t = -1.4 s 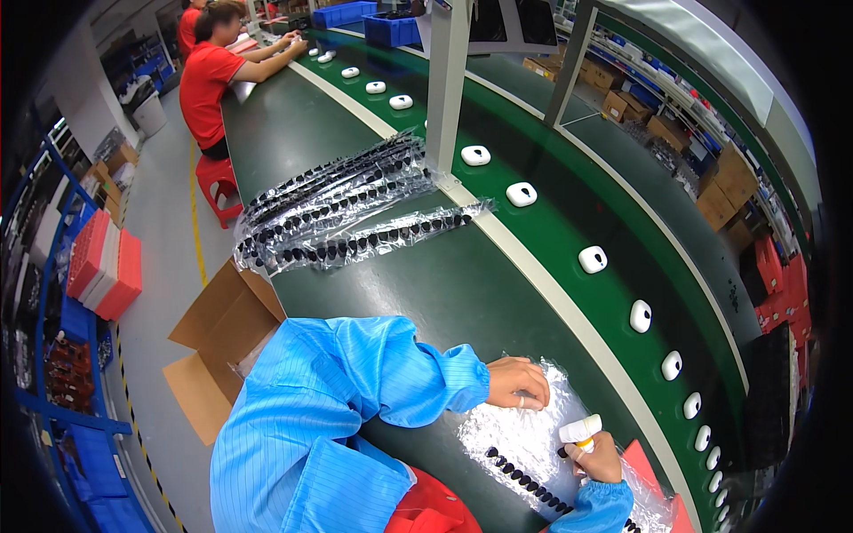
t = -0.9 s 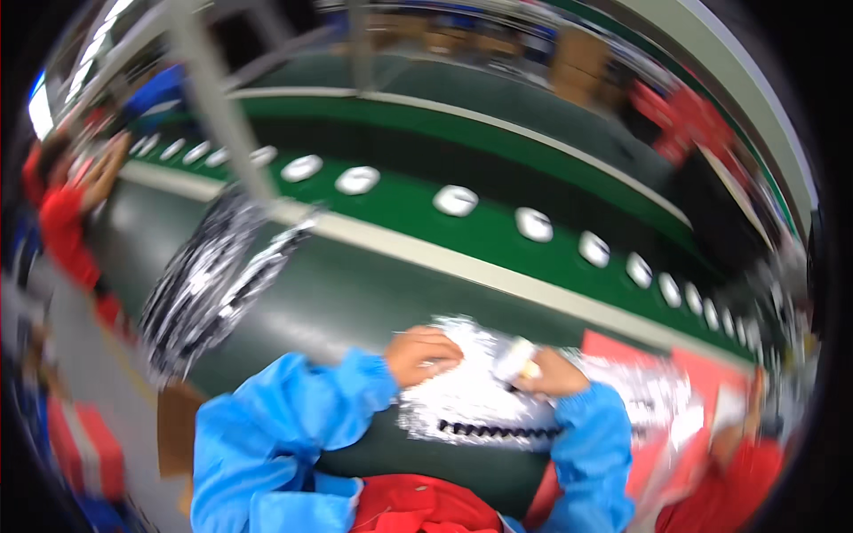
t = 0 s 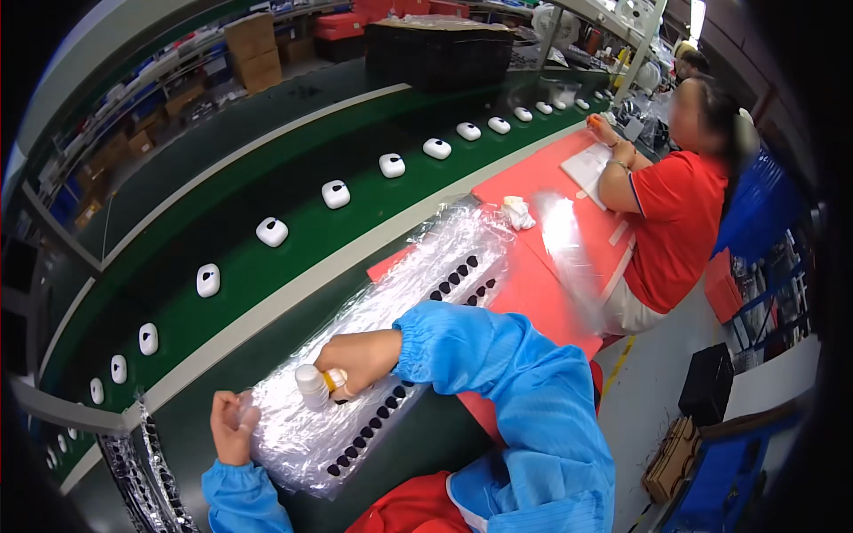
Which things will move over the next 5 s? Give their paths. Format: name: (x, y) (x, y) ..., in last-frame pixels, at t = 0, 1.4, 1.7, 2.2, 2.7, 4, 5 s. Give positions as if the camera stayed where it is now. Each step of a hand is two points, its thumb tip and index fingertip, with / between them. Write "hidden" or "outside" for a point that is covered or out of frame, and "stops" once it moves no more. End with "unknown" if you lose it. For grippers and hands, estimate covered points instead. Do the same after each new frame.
white cylindrical applicator tool with yellow band: (315, 386) (317, 365) (318, 365) (323, 367) (269, 343) (248, 365) (286, 301)
white earbud case: (96, 390) (96, 390) (96, 390) (96, 364) (169, 402) (178, 412) (198, 305)
left hand: (256, 415)/(237, 403) (193, 407)/(190, 400) (128, 379)/(112, 375) (108, 367)/(91, 366) (227, 392)/(199, 344) (262, 381)/(245, 343) (238, 300)/(221, 278)
right hand: (340, 401)/(323, 386) (332, 383)/(324, 373) (333, 385)/(326, 373) (336, 386)/(326, 375) (275, 378)/(258, 356) (256, 379)/(237, 350) (284, 329)/(279, 305)

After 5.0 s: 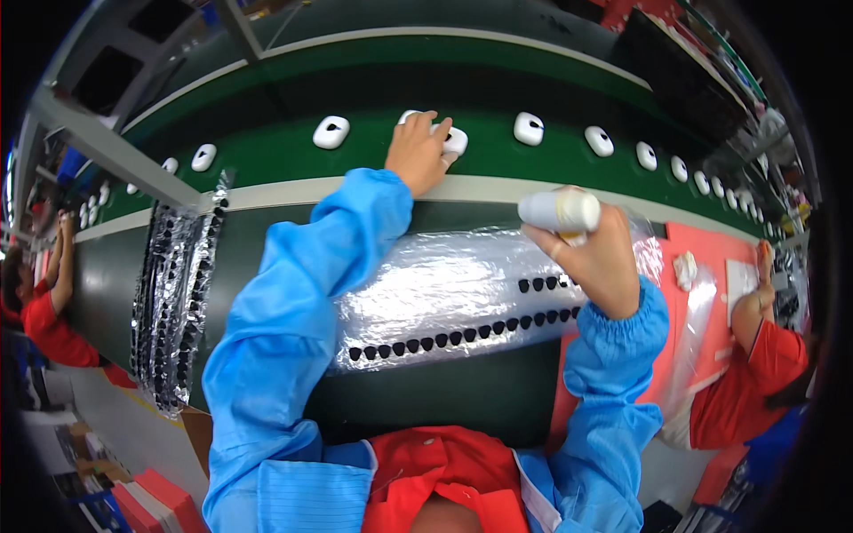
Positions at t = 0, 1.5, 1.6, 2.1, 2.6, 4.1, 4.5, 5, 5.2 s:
white cylindrical applicator tool with yellow band: (560, 212) (482, 265) (485, 266) (485, 258) (493, 259) (486, 253) (484, 254) (469, 258) (467, 265)
white earbud case: (452, 140) (566, 153) stops
clear plastic strip of black pieces: (189, 300) (189, 300) (189, 300) (206, 290) (225, 310) (182, 354) (90, 334) (122, 321) (135, 316)
left hand: (457, 160)/(455, 129) (338, 249)/(340, 233) (287, 255)/(282, 234) (220, 334)/(200, 318) (228, 396)/(206, 360) (189, 360)/(176, 328) (109, 367)/(86, 334) (263, 236)/(262, 187) (323, 429)/(344, 381)
right hand: (536, 235)/(547, 209) (493, 288)/(491, 278) (495, 288)/(491, 278) (496, 285)/(493, 274) (500, 284)/(498, 273) (493, 280)/(491, 270) (493, 280)/(491, 271) (477, 284)/(481, 276) (481, 289)/(475, 277)

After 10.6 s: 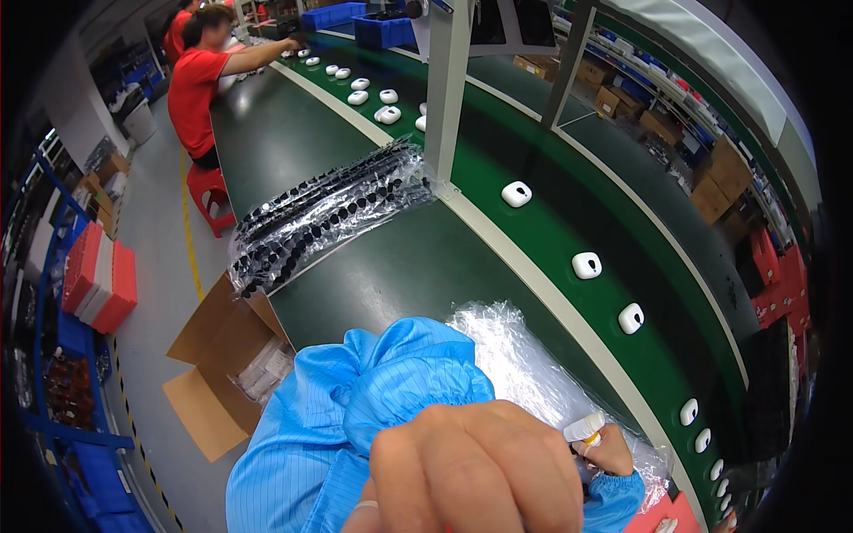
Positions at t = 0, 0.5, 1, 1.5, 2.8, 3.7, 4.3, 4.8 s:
white earbud case: (422, 124) (422, 124) (422, 124) (422, 124) (422, 124) (422, 124) (422, 124) (519, 177)
left hand: outside outside outside outside outside outside (553, 242)/(549, 208) (518, 187)/(509, 172)

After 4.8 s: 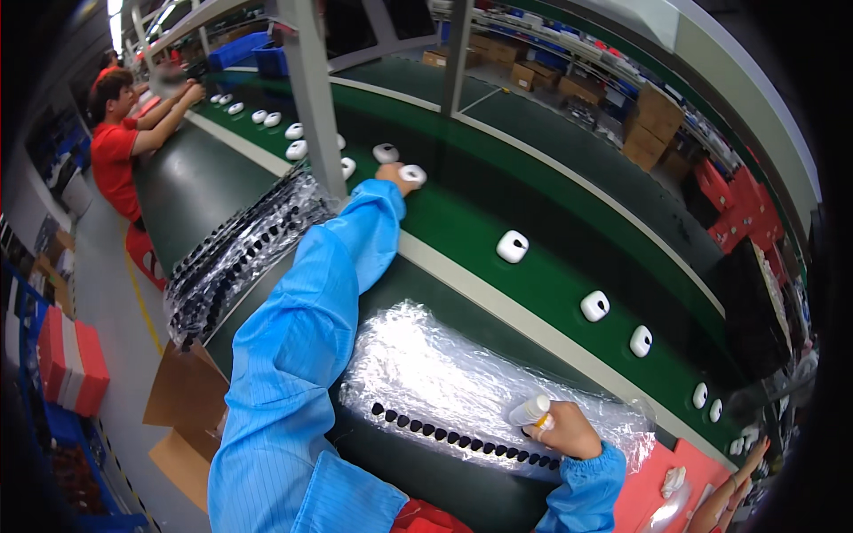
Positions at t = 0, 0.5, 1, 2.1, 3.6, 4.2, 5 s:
white cylindrical applicator tool with yellow band: (530, 412) (621, 409) (592, 399) (600, 402) (581, 408) (607, 392) (640, 402)
white earbud case: (412, 175) (576, 352) (574, 397) (558, 384) (551, 289) stops
white earbud case: (346, 168) (346, 168) (346, 168) (346, 168) (492, 208) (559, 361) (567, 378)
left hand: (424, 183)/(414, 170) (568, 366)/(588, 313) (552, 422)/(581, 378) (553, 409)/(573, 373) (500, 227)/(496, 192) (543, 388)/(572, 332) (549, 406)/(580, 349)
right hand: (530, 433)/(531, 415) (592, 414)/(603, 396) (572, 406)/(592, 377) (579, 409)/(607, 385) (570, 425)/(576, 407) (579, 396)/(591, 378) (609, 405)/(615, 385)

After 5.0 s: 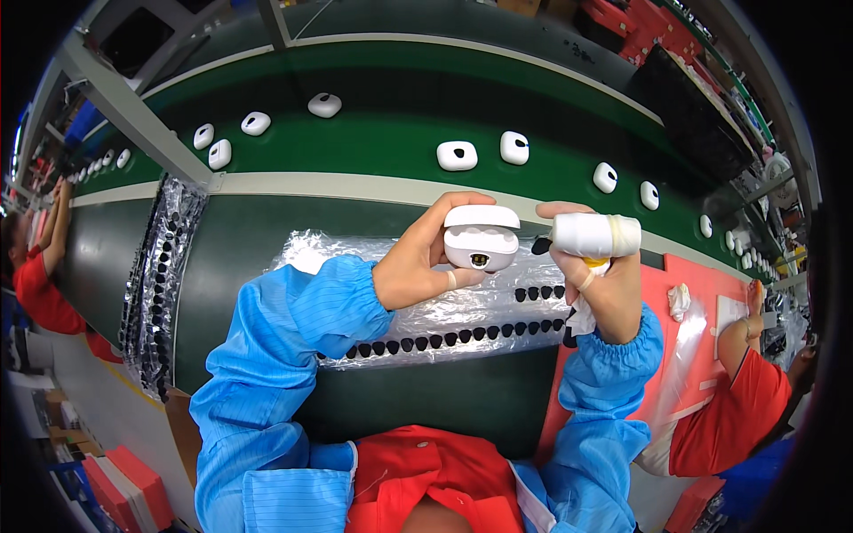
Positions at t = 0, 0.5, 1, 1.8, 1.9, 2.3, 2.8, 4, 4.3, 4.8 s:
white cylindrical applicator tool with yellow band: (594, 236) (600, 239) (602, 244) (534, 246) (528, 246) (516, 253) (556, 279) (554, 225) (542, 226) (534, 234)
white earbud case: (481, 240) (479, 252) (485, 280) (479, 243) (477, 243) (474, 243) (468, 234) (458, 228) (428, 140) (405, 129)
white earbud case: (220, 155) (220, 155) (220, 155) (220, 155) (220, 155) (220, 155) (220, 155) (220, 155) (220, 155) (306, 142)
left hand: (483, 280)/(491, 201) (465, 260)/(490, 232) (476, 285)/(483, 278) (488, 281)/(483, 205) (487, 282)/(482, 207) (485, 281)/(480, 211) (476, 266)/(473, 203) (461, 253)/(453, 204) (435, 158)/(413, 124) (327, 153)/(313, 123)
right hand: (555, 252)/(553, 226) (558, 256)/(555, 226) (554, 260)/(559, 217) (507, 264)/(510, 221) (502, 264)/(505, 219) (496, 272)/(497, 243) (503, 283)/(523, 241) (528, 243)/(545, 206) (519, 243)/(536, 208) (526, 262)/(531, 241)

